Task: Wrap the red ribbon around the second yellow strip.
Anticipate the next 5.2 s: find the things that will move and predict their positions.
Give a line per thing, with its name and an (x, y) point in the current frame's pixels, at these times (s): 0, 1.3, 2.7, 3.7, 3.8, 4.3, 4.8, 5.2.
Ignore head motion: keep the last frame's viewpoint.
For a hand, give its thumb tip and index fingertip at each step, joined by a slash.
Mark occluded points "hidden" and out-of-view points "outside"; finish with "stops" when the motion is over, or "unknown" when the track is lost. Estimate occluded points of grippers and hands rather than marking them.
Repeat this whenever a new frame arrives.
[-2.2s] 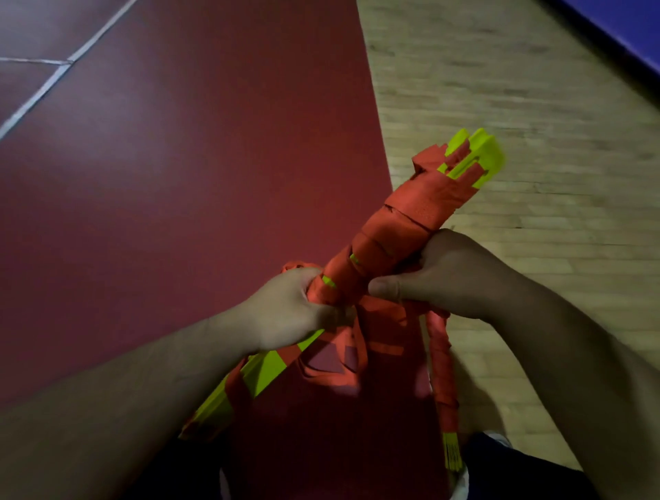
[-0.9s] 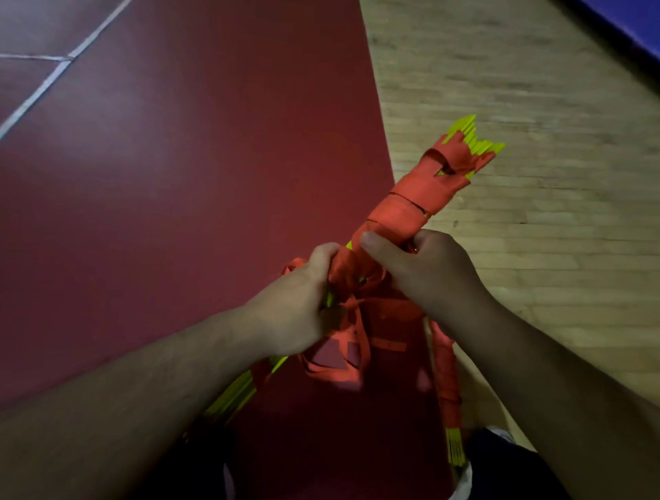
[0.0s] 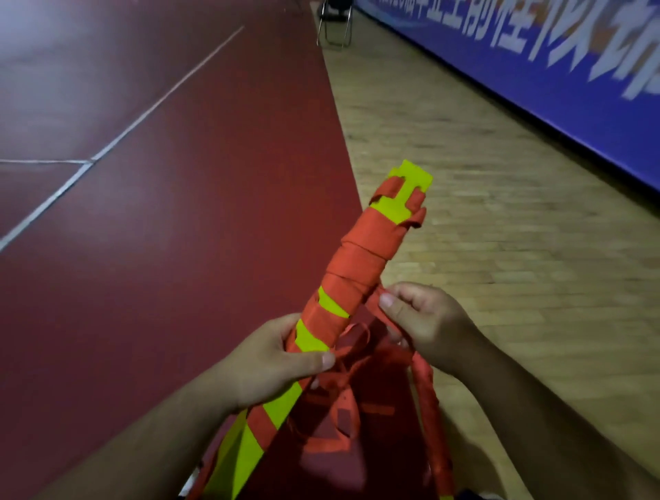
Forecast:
bundle of yellow strips: (322, 322) (317, 315) (308, 317) (339, 323) (331, 321) (336, 322) (365, 329) (364, 327)
red ribbon: (377, 301) (363, 320) (372, 303) (369, 334) (369, 326) (370, 324) (386, 306) (382, 311)
left hand: (334, 360)/(326, 348) (331, 343)/(336, 340) (323, 340)/(315, 341) (330, 366)/(331, 315) (326, 357)/(324, 308) (336, 361)/(325, 304) (355, 382)/(347, 301) (346, 409)/(346, 388)
right hand: (380, 294)/(381, 319) (375, 312)/(381, 337) (371, 315)/(391, 332) (348, 344)/(369, 352) (353, 340)/(365, 346) (340, 327)/(360, 348) (367, 303)/(381, 326) (381, 297)/(373, 320)

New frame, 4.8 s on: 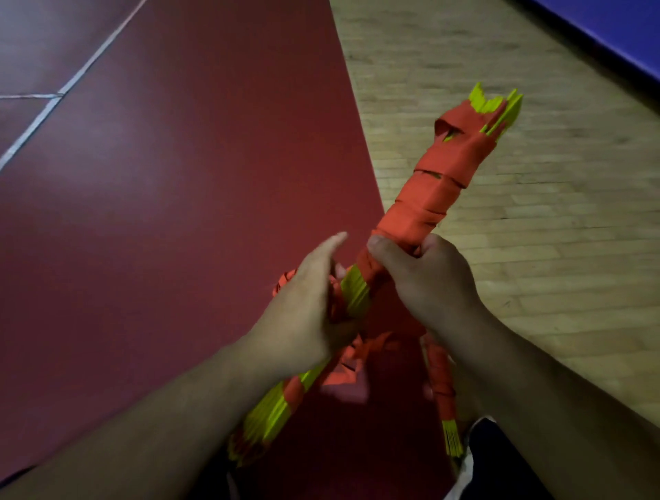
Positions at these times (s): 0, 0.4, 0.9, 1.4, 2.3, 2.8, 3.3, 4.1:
bundle of yellow strips: (371, 263) (370, 260) (351, 259) (340, 243) (362, 265) (384, 265) (371, 262) (398, 254)
red ribbon: (397, 235) (392, 239) (403, 249) (404, 246) (404, 251) (412, 237) (409, 243) (423, 232)
left hand: (359, 321)/(350, 231) (349, 350)/(350, 327) (335, 321)/(301, 318) (319, 298)/(289, 291) (321, 324)/(329, 277) (356, 336)/(361, 333) (338, 334)/(336, 311) (336, 360)/(347, 328)
right hand: (374, 232)/(390, 259) (392, 220)/(382, 251) (381, 260)/(401, 275) (383, 266)/(393, 273) (366, 248)/(401, 285) (410, 226)/(408, 254) (377, 247)/(390, 266) (392, 246)/(389, 251)

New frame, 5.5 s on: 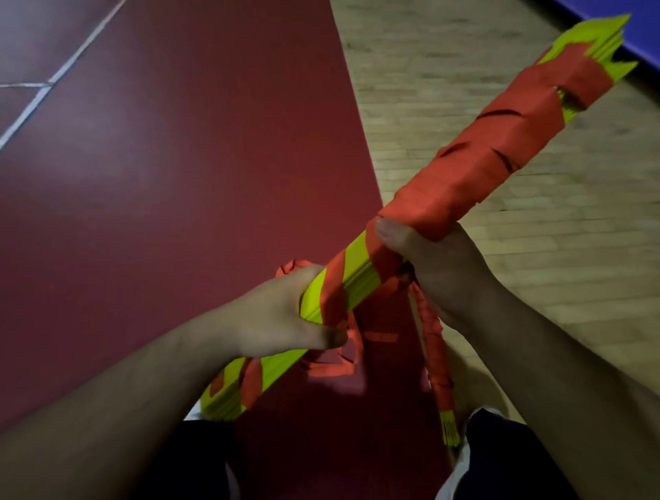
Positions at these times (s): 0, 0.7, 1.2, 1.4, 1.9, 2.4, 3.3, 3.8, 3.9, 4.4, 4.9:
bundle of yellow strips: (392, 237) (366, 227) (387, 229) (385, 233) (377, 232) (373, 234) (364, 231) (377, 235) (376, 230) (379, 222) (378, 220)
red ribbon: (412, 222) (389, 235) (398, 224) (402, 223) (401, 228) (395, 224) (381, 249) (395, 240) (391, 237) (394, 234) (392, 223)
left hand: (343, 335)/(343, 287) (329, 309)/(313, 285) (336, 361)/(348, 348) (339, 342)/(350, 330) (333, 302)/(312, 266) (332, 325)/(332, 299) (340, 318)/(327, 307) (334, 341)/(339, 316) (334, 348)/(339, 338) (345, 309)/(314, 288) (336, 326)/(342, 297)
right hand: (374, 226)/(376, 234) (344, 240)/(372, 263) (366, 238)/(373, 262) (372, 234)/(382, 271) (367, 229)/(380, 275) (365, 231)/(378, 257) (345, 274)/(358, 274) (350, 257)/(365, 274) (353, 256)/(360, 271) (355, 249)/(372, 266) (361, 232)/(372, 258)

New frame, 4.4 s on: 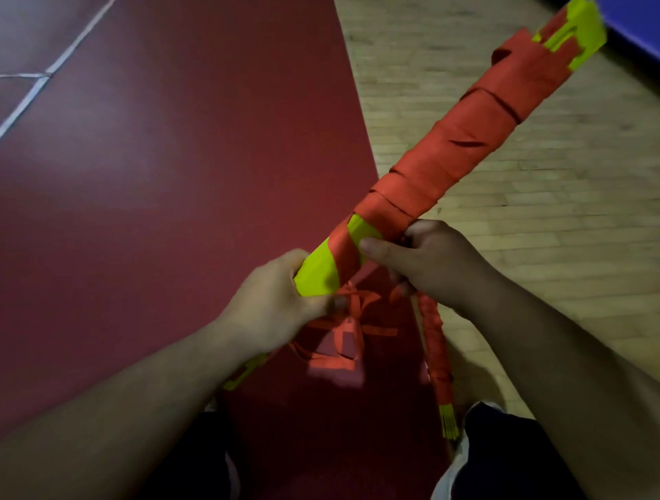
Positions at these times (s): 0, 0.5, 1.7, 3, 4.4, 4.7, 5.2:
bundle of yellow strips: (382, 214) (381, 213) (381, 221) (357, 229) (366, 211) (390, 224) (367, 224)
red ribbon: (397, 227) (396, 216) (402, 207) (383, 222) (397, 239) (402, 220) (383, 215)
left hand: (346, 302)/(316, 282) (338, 320)/(344, 290) (335, 321)/(350, 316) (327, 295)/(323, 260) (333, 303)/(327, 276) (326, 299)/(327, 254) (331, 347)/(340, 338)
right hand: (357, 241)/(374, 259) (364, 224)/(375, 251) (371, 222)/(374, 247) (367, 229)/(381, 254) (413, 190)/(388, 243) (374, 205)/(382, 254) (354, 231)/(362, 257)

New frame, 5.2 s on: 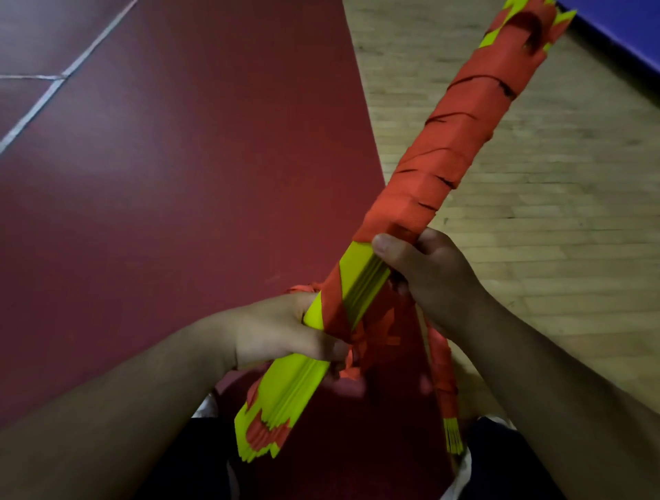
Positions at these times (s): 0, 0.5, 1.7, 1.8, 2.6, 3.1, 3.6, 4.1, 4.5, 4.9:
bundle of yellow strips: (384, 235) (377, 222) (388, 220) (395, 222) (386, 219) (407, 223) (391, 217) (394, 221) (405, 220) (390, 221)
red ribbon: (400, 227) (393, 244) (398, 244) (399, 240) (401, 230) (397, 241) (408, 215) (397, 238) (412, 223) (402, 222)
left hand: (344, 356)/(352, 347) (332, 311)/(311, 293) (350, 316)/(328, 316) (347, 306)/(315, 296) (358, 324)/(346, 309) (349, 314)/(325, 272) (352, 325)/(346, 334) (346, 304)/(319, 278) (355, 328)/(354, 306) (357, 327)/(365, 299)
right hand: (371, 241)/(377, 268) (361, 266)/(366, 250) (356, 258)/(369, 235) (356, 255)/(359, 236) (362, 228)/(386, 270) (387, 204)/(383, 255) (387, 213)/(379, 234) (351, 243)/(382, 275) (380, 228)/(393, 254) (366, 227)/(378, 248)

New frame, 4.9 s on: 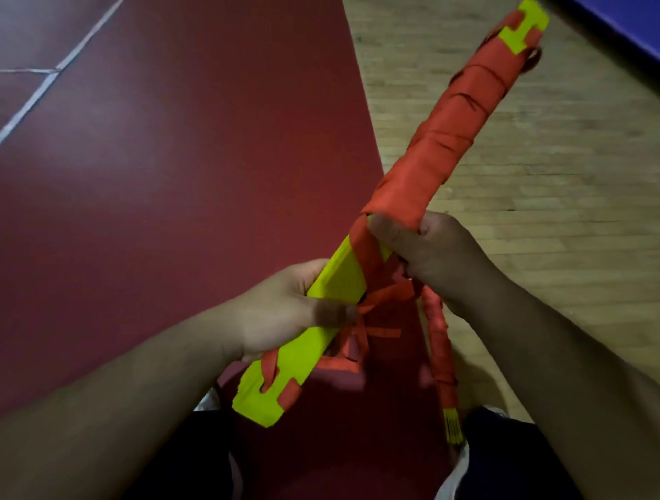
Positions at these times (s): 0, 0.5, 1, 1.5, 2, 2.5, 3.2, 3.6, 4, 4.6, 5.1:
bundle of yellow strips: (390, 211) (361, 204) (381, 198) (415, 205) (400, 200) (399, 198) (418, 209) (387, 207) (402, 192) (392, 208) (384, 213)
red ribbon: (402, 211) (389, 235) (399, 227) (420, 212) (408, 232) (397, 222) (418, 215) (395, 223) (396, 220) (402, 218) (399, 259)
left hand: (357, 318)/(365, 290) (343, 293)/(336, 269) (347, 308)/(348, 248) (353, 292)/(345, 268) (347, 304)/(349, 291) (347, 296)/(333, 285) (366, 320)/(363, 304) (352, 304)/(339, 299) (337, 288)/(319, 269) (367, 318)/(372, 295) (332, 306)/(330, 279)
right hand: (365, 216)/(377, 239) (350, 238)/(380, 248) (357, 215)/(397, 257) (393, 220)/(402, 252) (364, 238)/(407, 255) (360, 225)/(386, 265) (378, 216)/(384, 242) (350, 243)/(367, 266) (359, 227)/(384, 258) (374, 217)/(395, 258) (389, 198)/(381, 259)

